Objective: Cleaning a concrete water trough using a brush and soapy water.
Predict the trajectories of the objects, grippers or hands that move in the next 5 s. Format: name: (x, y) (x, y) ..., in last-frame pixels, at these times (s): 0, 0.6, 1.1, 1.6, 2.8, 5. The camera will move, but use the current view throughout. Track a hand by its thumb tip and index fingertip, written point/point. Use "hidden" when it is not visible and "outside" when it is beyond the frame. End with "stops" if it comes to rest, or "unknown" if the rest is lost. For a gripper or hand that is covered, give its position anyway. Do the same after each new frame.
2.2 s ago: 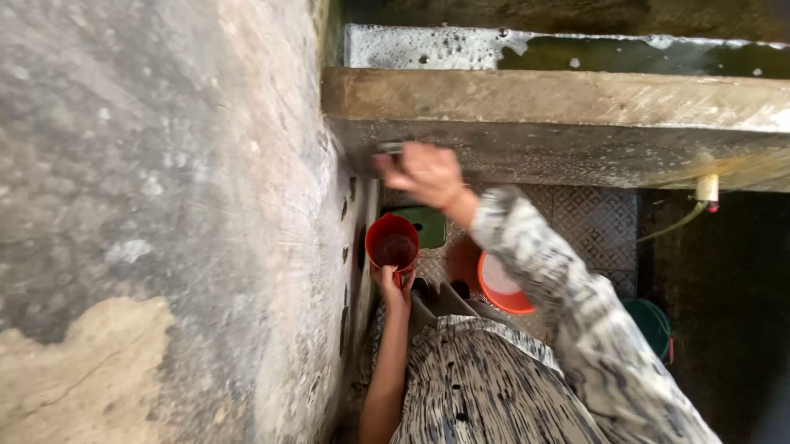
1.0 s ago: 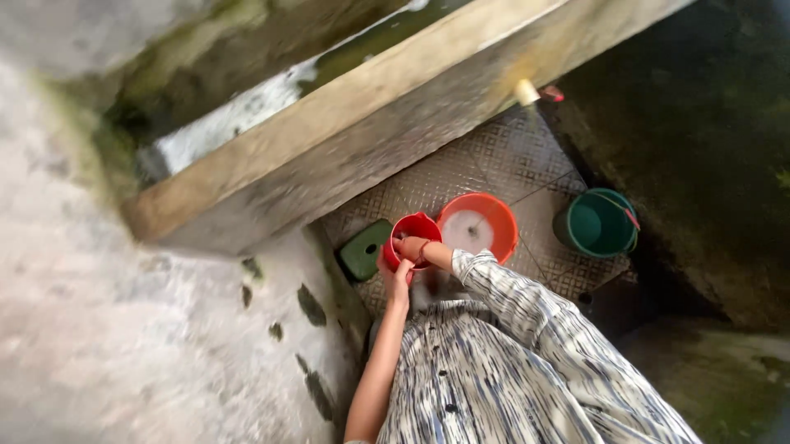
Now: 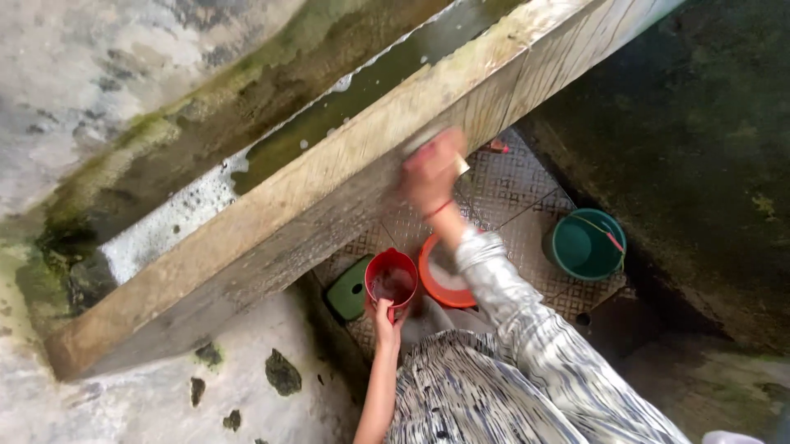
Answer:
red plastic water dipper: (391, 277) (392, 270) (381, 277) (368, 276) (362, 279) (350, 286)
small scrub brush: (422, 141) (513, 86) (429, 170) (434, 158) (407, 162) (442, 151)
left hand: (387, 298)/(369, 286) (389, 293)/(369, 282) (381, 299)/(362, 290) (369, 299)/(356, 288) (363, 299)/(350, 289) (353, 310)/(339, 299)
right hand: (422, 145)/(431, 134) (505, 97)/(532, 81) (432, 158)/(453, 146) (437, 161)/(439, 163) (407, 162)/(412, 154) (431, 155)/(434, 149)

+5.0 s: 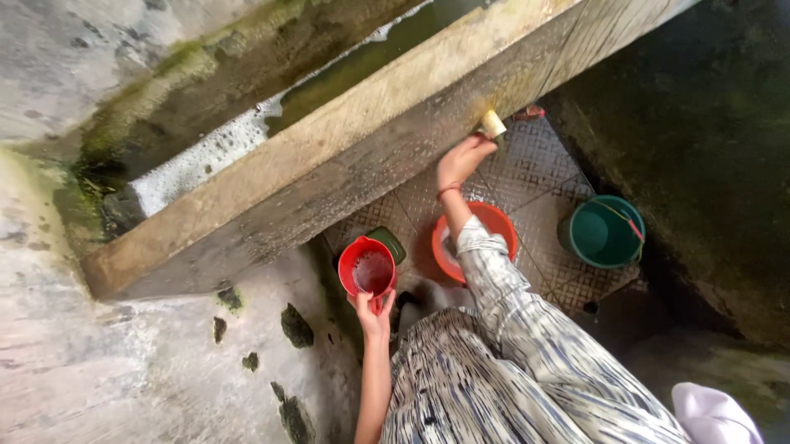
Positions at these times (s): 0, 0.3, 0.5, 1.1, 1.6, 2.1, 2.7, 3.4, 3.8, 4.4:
red plastic water dipper: (367, 268) (367, 270) (368, 269) (412, 257) (449, 260) (479, 251) (469, 247) (468, 251) (433, 252) (391, 231)
small scrub brush: (479, 138) (406, 174) (474, 144) (413, 254) (440, 257) (499, 148) (539, 133) (550, 151) (464, 180) (446, 156)
left hand: (367, 291)/(354, 279) (367, 291)/(352, 278) (367, 293)/(350, 278) (408, 279)/(389, 259) (432, 280)/(417, 255) (478, 273)/(456, 259) (477, 273)/(450, 265) (474, 276)/(448, 267) (441, 276)/(415, 267) (388, 249)/(375, 237)
right hand: (467, 140)/(470, 135) (420, 168)/(425, 159) (466, 149)/(465, 147) (409, 263)/(411, 247) (432, 272)/(431, 262) (500, 145)/(498, 155) (538, 130)/(533, 139) (559, 148)/(560, 139) (469, 185)/(466, 176) (478, 132)/(494, 127)

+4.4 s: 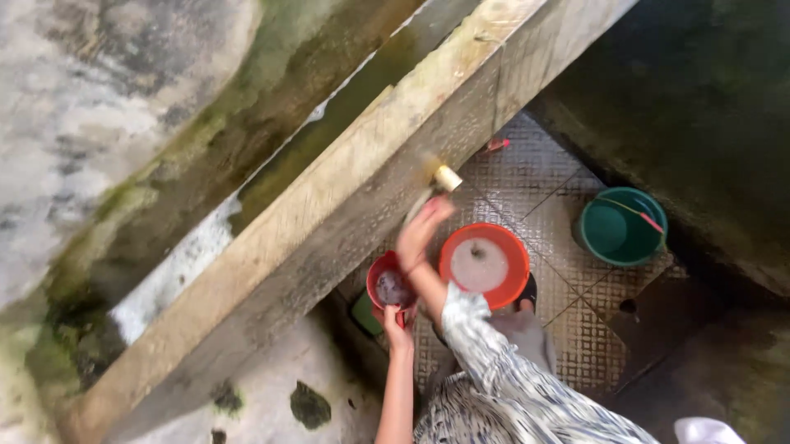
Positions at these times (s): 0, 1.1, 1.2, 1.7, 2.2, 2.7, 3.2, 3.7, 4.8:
red plastic water dipper: (391, 282) (398, 270) (396, 270) (400, 275) (407, 274) (466, 282) (511, 284) (509, 268) (516, 233)
small scrub brush: (422, 205) (433, 193) (421, 204) (445, 166) (441, 164) (469, 268) (500, 288) (512, 131) (529, 162)
left hand: (392, 304)/(377, 291) (401, 291)/(387, 278) (399, 291)/(387, 280) (399, 295)/(386, 281) (406, 298)/(392, 285) (464, 299)/(439, 286) (510, 307)/(479, 296) (514, 295)/(485, 285) (524, 258)/(493, 254)
right hand: (448, 174)/(462, 164) (438, 191)/(448, 179) (428, 195)/(436, 184) (442, 170)/(451, 162) (441, 174)/(439, 168) (461, 280)/(462, 266) (505, 305)/(495, 297) (495, 151)/(498, 142) (516, 165)/(512, 176)

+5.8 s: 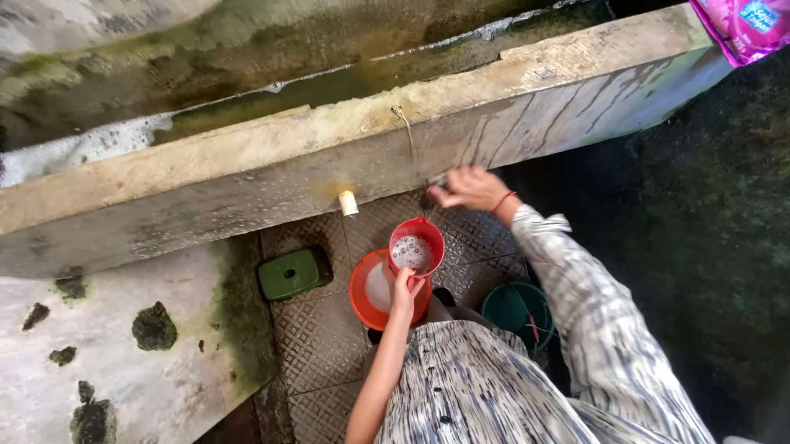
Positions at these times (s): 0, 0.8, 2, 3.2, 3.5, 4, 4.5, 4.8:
red plastic water dipper: (416, 248) (418, 255) (433, 247) (419, 234) (417, 228) (409, 238) (404, 241) (408, 246)
small scrub brush: (439, 184) (449, 182) (448, 176) (477, 121) (426, 135) (429, 166) (434, 170) (454, 170)
left hand: (408, 269)/(391, 255) (412, 272)/(394, 260) (419, 262)/(403, 246) (408, 246)/(400, 237) (410, 245)/(398, 235) (403, 253)/(389, 244) (397, 257)/(385, 251) (402, 260)/(390, 252)
right hand: (439, 186)/(440, 185) (438, 192)/(439, 183) (452, 188)/(449, 174) (470, 112)/(485, 105) (451, 121)/(455, 123) (444, 155)/(450, 155) (435, 164)/(439, 164) (457, 170)/(453, 167)

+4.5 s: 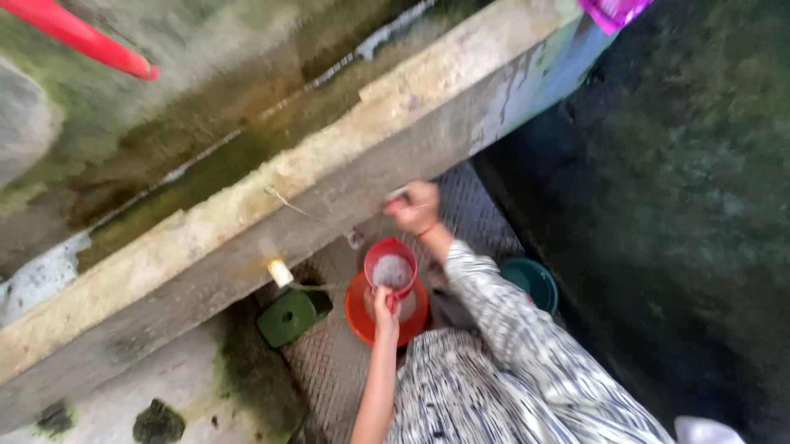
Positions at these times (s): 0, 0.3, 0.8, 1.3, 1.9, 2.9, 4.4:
red plastic water dipper: (390, 266) (395, 270) (385, 269) (391, 267) (404, 251) (446, 251) (443, 243)
small scrub brush: (399, 196) (421, 187) (374, 200) (348, 205) (433, 146) (435, 246) (484, 116)
left hand: (386, 287)/(373, 279) (392, 288)/(378, 279) (382, 284)/(369, 277) (387, 287)/(372, 273) (399, 270)/(387, 257) (430, 267)/(414, 241) (436, 254)/(424, 238)
right hand: (398, 189)/(402, 188) (424, 188)/(420, 184) (379, 193)/(386, 196) (362, 190)/(373, 197) (421, 150)/(435, 156) (427, 262)/(430, 259) (489, 117)/(506, 103)

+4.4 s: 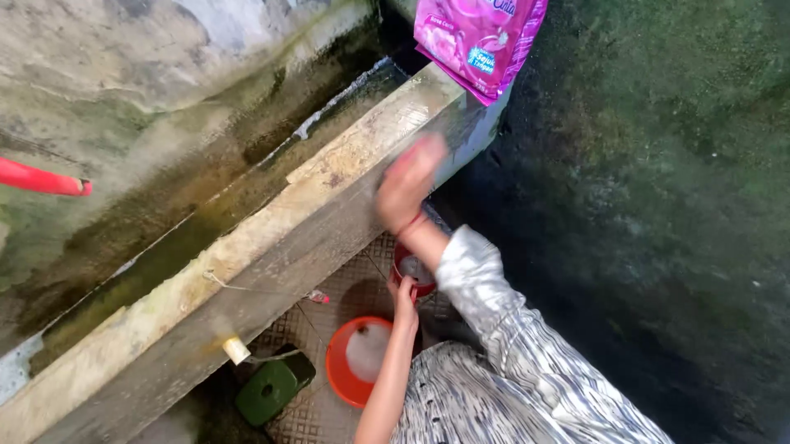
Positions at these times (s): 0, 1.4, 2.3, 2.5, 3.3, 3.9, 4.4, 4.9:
red plastic water dipper: (416, 266) (394, 281) (388, 295) (390, 306) (382, 297) (425, 243) (443, 227) (440, 230)
small scrub brush: (410, 150) (407, 201) (377, 301) (378, 286) (386, 215) (452, 125) (506, 103) (463, 143)
left hand: (411, 279)/(398, 265) (393, 297)/(380, 288) (384, 315)/(361, 297) (386, 331)/(360, 306) (377, 318)/(363, 300) (418, 259)/(403, 241) (434, 243)/(416, 229) (430, 245)/(413, 235)
right hand: (413, 151)/(427, 136) (423, 195)/(421, 193) (377, 310)/(377, 300) (385, 312)/(380, 301) (392, 225)/(393, 209) (459, 123)/(474, 107) (479, 119)/(487, 111) (472, 142)/(487, 132)

